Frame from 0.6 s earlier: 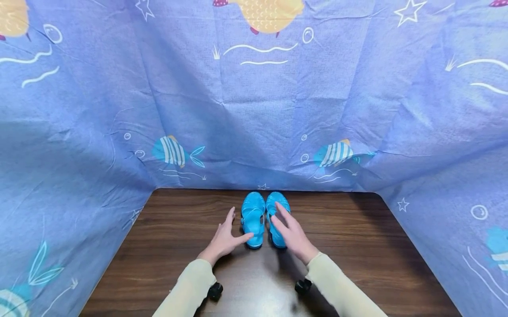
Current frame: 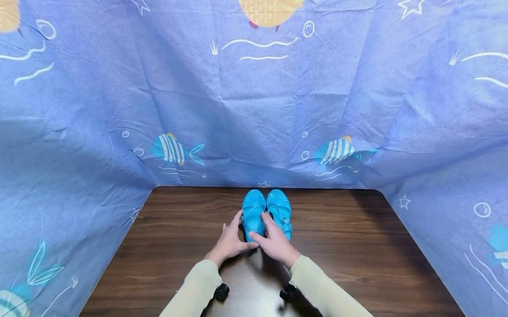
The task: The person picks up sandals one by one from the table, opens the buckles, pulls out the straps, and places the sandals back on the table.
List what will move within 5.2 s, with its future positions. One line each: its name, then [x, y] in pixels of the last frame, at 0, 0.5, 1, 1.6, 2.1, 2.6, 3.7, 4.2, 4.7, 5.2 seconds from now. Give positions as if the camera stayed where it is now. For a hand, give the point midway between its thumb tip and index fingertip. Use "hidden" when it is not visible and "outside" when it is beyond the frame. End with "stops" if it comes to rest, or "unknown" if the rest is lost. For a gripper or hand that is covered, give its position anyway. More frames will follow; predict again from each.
blue plastic sandal: [253, 217] [253, 217] [253, 217] [252, 219] [251, 223] [250, 226] stops
left hand: [250, 227] [249, 230] [249, 230] [248, 233] [246, 237] [245, 240] [237, 233] stops
right hand: [257, 222] [255, 227] [258, 229] [258, 231] [257, 236] [255, 239] [250, 223] [236, 223] [237, 230] [237, 232]

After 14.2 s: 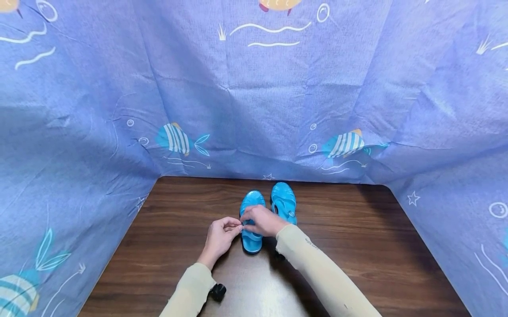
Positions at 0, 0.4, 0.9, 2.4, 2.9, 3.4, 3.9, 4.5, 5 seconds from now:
right hand: [240, 228] [240, 228] [240, 226] [244, 221] [245, 221] [247, 220] [248, 219] [246, 221] [247, 223]

